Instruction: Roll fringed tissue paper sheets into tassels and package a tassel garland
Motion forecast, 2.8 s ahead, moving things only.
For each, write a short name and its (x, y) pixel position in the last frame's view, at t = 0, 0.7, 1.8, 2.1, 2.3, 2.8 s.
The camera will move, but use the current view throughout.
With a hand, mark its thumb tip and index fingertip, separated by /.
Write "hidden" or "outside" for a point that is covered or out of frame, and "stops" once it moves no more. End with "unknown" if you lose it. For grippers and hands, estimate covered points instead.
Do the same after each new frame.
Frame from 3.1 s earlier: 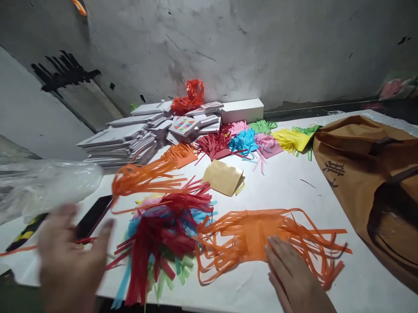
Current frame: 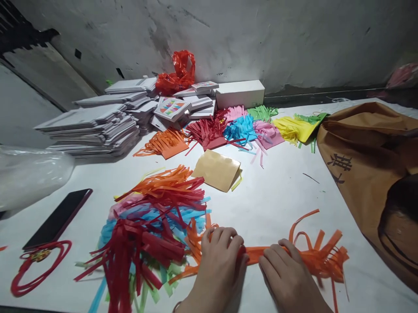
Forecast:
orange fringed tissue sheet: (255, 255) (257, 259) (250, 262) (258, 260) stops
left hand: (241, 251)/(244, 253) (235, 258)/(239, 269) (242, 262)/(245, 269) (239, 259)/(243, 267) (238, 261)/(243, 268) (238, 259)/(242, 262)
right hand: (273, 265)/(262, 274) (280, 250)/(276, 258) (266, 264)/(256, 273) (285, 263)/(270, 261) (286, 260)/(274, 262) (285, 261)/(280, 263)

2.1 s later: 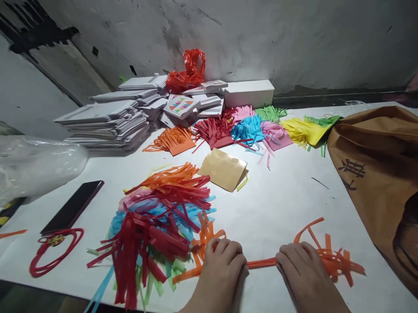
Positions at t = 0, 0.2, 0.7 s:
right hand: (290, 268)/(274, 264) (291, 265)/(278, 265) (290, 265)/(284, 267)

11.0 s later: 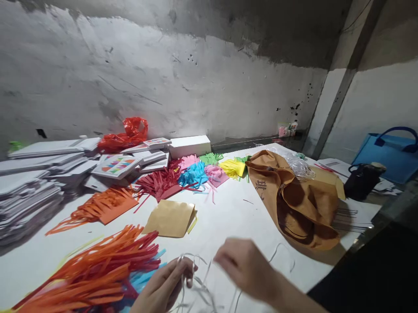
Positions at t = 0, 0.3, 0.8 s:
thin white ribbon: (212, 278) (219, 240) (224, 237)
right hand: (212, 260)/(218, 263) (238, 181)/(241, 179) (241, 199)/(243, 196)

